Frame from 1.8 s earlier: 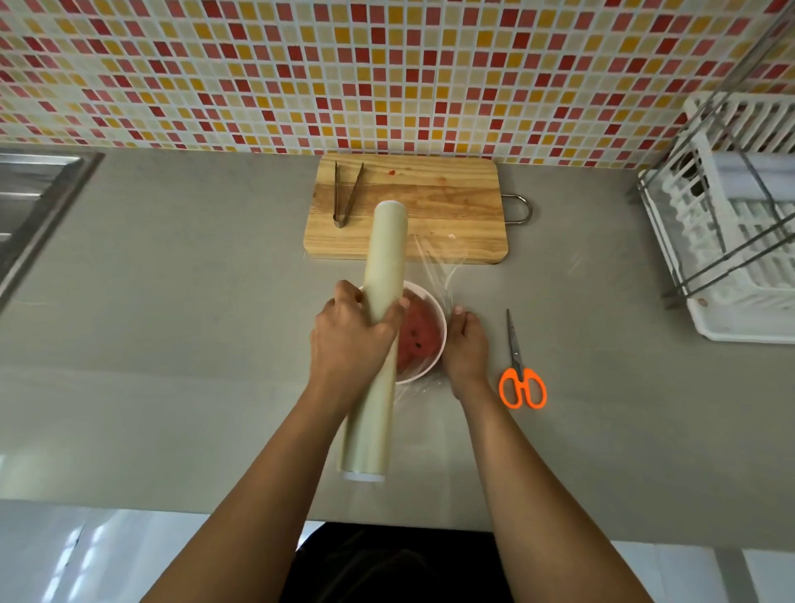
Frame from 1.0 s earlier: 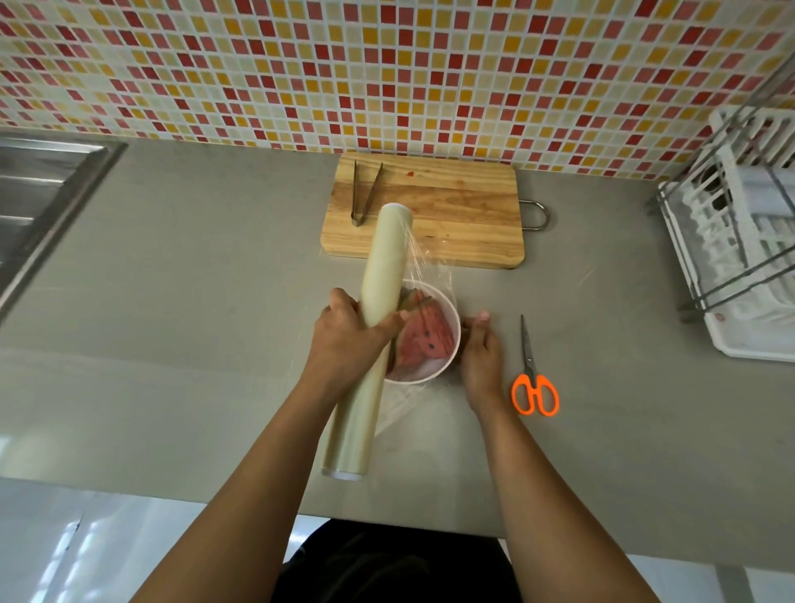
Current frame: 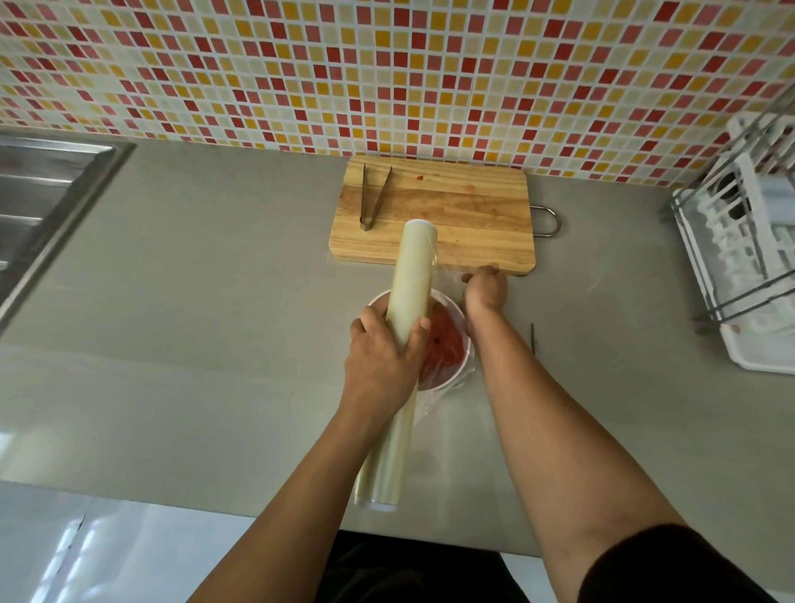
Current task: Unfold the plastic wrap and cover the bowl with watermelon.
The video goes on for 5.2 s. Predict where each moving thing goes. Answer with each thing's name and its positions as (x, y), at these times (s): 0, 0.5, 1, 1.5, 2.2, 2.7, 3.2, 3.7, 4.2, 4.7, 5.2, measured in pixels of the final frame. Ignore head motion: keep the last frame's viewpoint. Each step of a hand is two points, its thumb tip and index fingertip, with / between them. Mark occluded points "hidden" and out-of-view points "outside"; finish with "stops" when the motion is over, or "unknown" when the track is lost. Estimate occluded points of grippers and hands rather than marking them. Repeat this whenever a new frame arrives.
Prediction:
roll of plastic wrap: (399, 364) (390, 361) (376, 357) (384, 356) (361, 337) (352, 344) (351, 344) (354, 347) stops
left hand: (421, 318)/(386, 316) (413, 316)/(377, 317) (392, 303)/(367, 323) (404, 305)/(372, 320) (376, 282)/(353, 306) (371, 292)/(345, 318) (370, 302)/(343, 315) (373, 303)/(343, 317) (378, 303)/(345, 317) stops
right hand: (498, 260)/(469, 271) (480, 250)/(462, 261) (480, 248)/(458, 264) (504, 268)/(465, 289) (481, 319)/(462, 330) (482, 318)/(466, 327) (474, 317)/(457, 325) (487, 281)/(476, 292) (380, 233)/(385, 235) (385, 228)/(388, 235) (376, 224)/(383, 231)

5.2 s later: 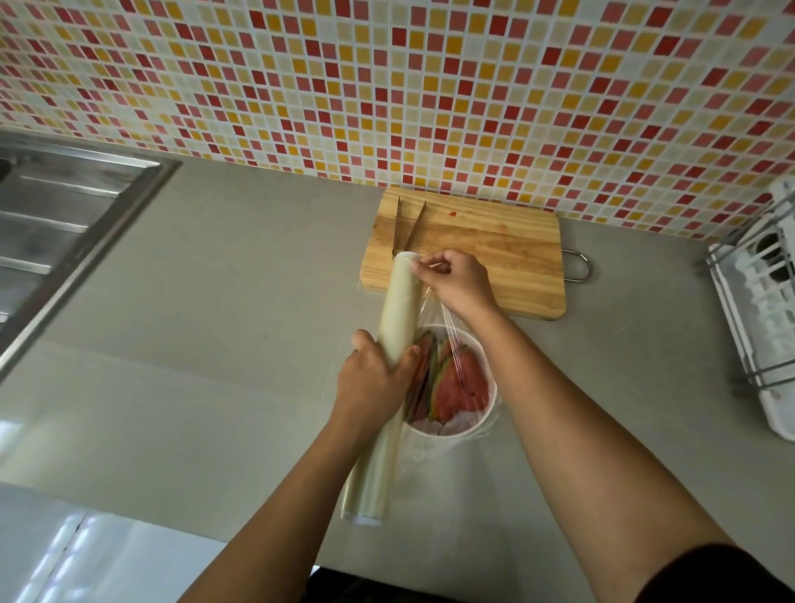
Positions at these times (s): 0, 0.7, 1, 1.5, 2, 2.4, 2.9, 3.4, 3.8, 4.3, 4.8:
roll of plastic wrap: (385, 387) (389, 385) (388, 384) (387, 382) (384, 386) (381, 385) (383, 382) (384, 382) (381, 381) (360, 383) (362, 385)
left hand: (414, 342)/(379, 353) (418, 342)/(384, 351) (418, 340)/(383, 350) (415, 339)/(379, 349) (411, 339)/(376, 351) (409, 336)/(373, 349) (412, 336)/(375, 347) (409, 334)/(376, 349) (405, 332)/(373, 350) (369, 331)/(374, 362) (386, 354)/(361, 361)
right hand: (413, 262)/(419, 269) (439, 251)/(442, 254) (447, 254)/(448, 254) (448, 264)/(441, 266) (450, 266)/(441, 272) (441, 236)/(429, 256) (425, 260)/(427, 261) (487, 262)/(465, 274) (481, 329)/(472, 351) (512, 334)/(498, 344) (508, 355)/(482, 376)

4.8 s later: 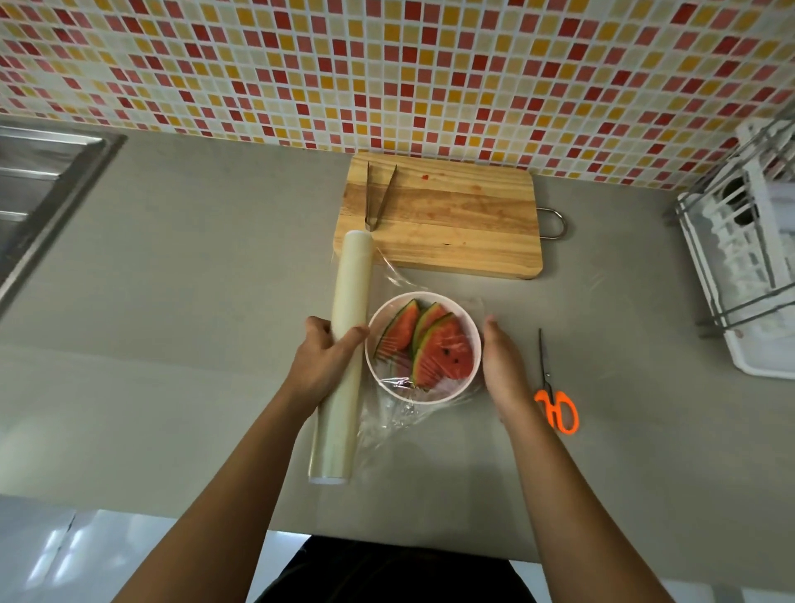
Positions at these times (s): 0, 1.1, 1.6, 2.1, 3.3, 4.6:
roll of plastic wrap: (343, 357) (324, 360) (326, 358) (328, 357) (348, 330) (342, 326)
white bowl of watermelon slices: (424, 348) (424, 348) (422, 347) (421, 348) (448, 324) (450, 323)
left hand: (364, 324)/(340, 333) (334, 332)/(322, 345) (333, 334)/(323, 346) (335, 331)/(323, 345) (367, 335)/(348, 333) (346, 404)/(335, 371)
right hand: (487, 315)/(463, 338) (485, 308)/(460, 324) (458, 310)/(448, 305) (502, 313)/(465, 332) (503, 305)/(481, 308) (506, 302)/(485, 312)

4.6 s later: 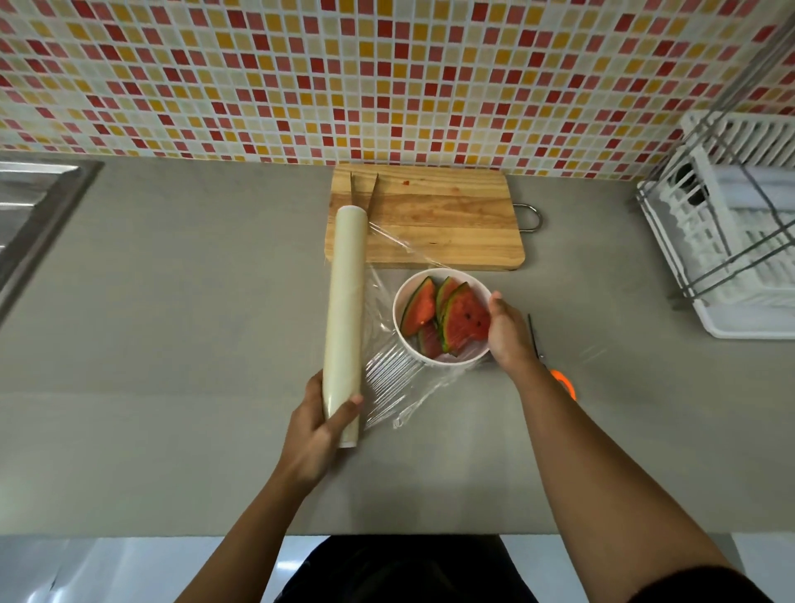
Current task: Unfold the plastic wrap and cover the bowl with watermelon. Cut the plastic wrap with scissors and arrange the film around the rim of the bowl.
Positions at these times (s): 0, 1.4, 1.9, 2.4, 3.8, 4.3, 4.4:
orange-handled scissors: (553, 373) (440, 436) (394, 519) (371, 465) (377, 379) (369, 347) (367, 339)
left hand: (357, 399)/(341, 371) (346, 386)/(348, 385) (344, 382)/(346, 380) (344, 380)/(347, 381) (342, 387)/(347, 387) (332, 395)/(339, 387) (327, 399)/(334, 387)
right hand: (496, 291)/(477, 304) (421, 447)/(436, 434) (372, 509)/(387, 544) (356, 458)/(361, 480) (361, 380)/(361, 391) (355, 342)/(356, 363) (355, 334)/(355, 359)

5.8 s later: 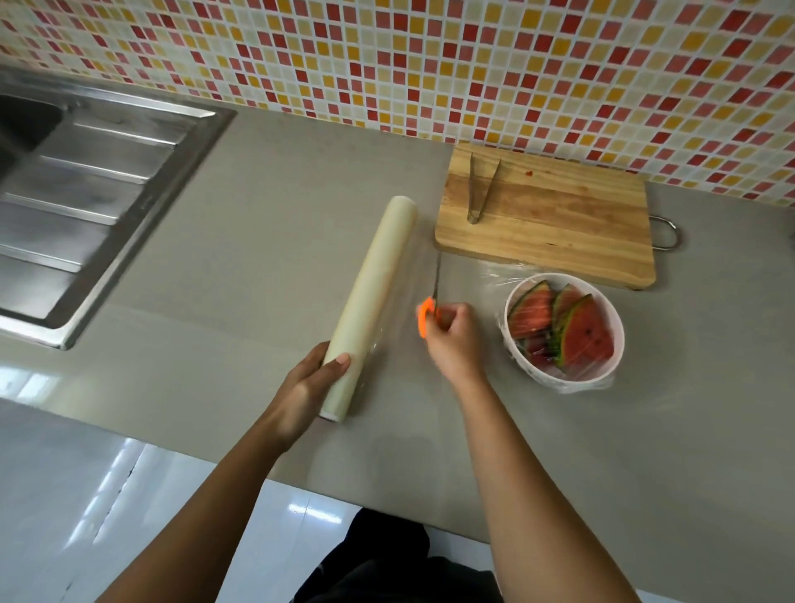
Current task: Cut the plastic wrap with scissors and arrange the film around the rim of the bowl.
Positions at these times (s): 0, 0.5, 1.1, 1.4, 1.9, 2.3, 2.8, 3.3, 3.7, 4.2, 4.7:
white bowl of watermelon slices: (564, 328) (564, 328) (564, 328) (561, 339) (554, 351) (553, 350) (548, 350) (554, 349) (546, 350) (544, 351) (560, 348)
orange-handled scissors: (432, 302) (410, 362) (431, 359) stops
sheet of clear plastic film: (558, 323) (558, 323) (558, 323) (558, 337) (550, 348) (550, 346) (547, 347) (551, 346) (544, 349) (541, 351) (559, 349)
left hand: (345, 359)/(358, 351) (350, 349)/(329, 324) (468, 300)/(480, 320) (488, 289)/(532, 322) (522, 291)/(529, 310) (513, 296)/(521, 312) (466, 292)/(474, 302) (503, 279)/(510, 298) (500, 295)/(504, 309) (491, 323)/(503, 315) (471, 280)/(478, 276)
right hand: (425, 302)/(428, 322) (410, 361)/(428, 360) (674, 290)/(641, 312) (667, 327)/(590, 333) (590, 281)/(565, 311) (595, 276)/(580, 293) (597, 290)/(581, 307) (597, 299)/(592, 314) (597, 309)/(579, 305) (609, 331)/(595, 293) (713, 313)/(682, 286)

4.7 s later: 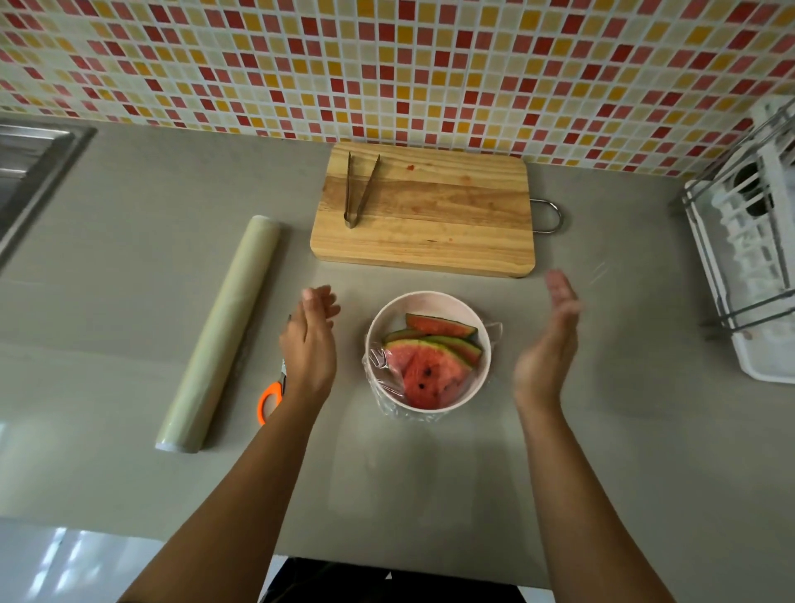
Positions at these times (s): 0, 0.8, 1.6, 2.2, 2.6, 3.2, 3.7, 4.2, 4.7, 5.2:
white bowl of watermelon slices: (427, 352) (427, 352) (428, 352) (434, 354) (437, 359) (432, 354) (428, 342) (427, 338) (416, 327) (423, 324)
sheet of clear plastic film: (426, 353) (426, 353) (427, 353) (434, 354) (437, 359) (432, 354) (428, 342) (427, 338) (416, 327) (423, 324)
left hand: (323, 295)/(342, 287) (354, 293)/(383, 285) (383, 274)/(419, 303) (318, 295)/(337, 280) (366, 332)/(382, 309) (366, 350)/(378, 323) (357, 322)/(386, 301) (353, 328)/(386, 305) (342, 300)/(385, 294) (354, 268)/(388, 314)
right hand: (556, 303)/(537, 275) (517, 294)/(472, 275) (479, 264)/(432, 317) (536, 310)/(478, 316) (515, 316)/(464, 303) (508, 308)/(476, 294) (495, 288)/(452, 282) (501, 270)/(449, 269) (481, 274)/(456, 262) (495, 285)/(448, 300)

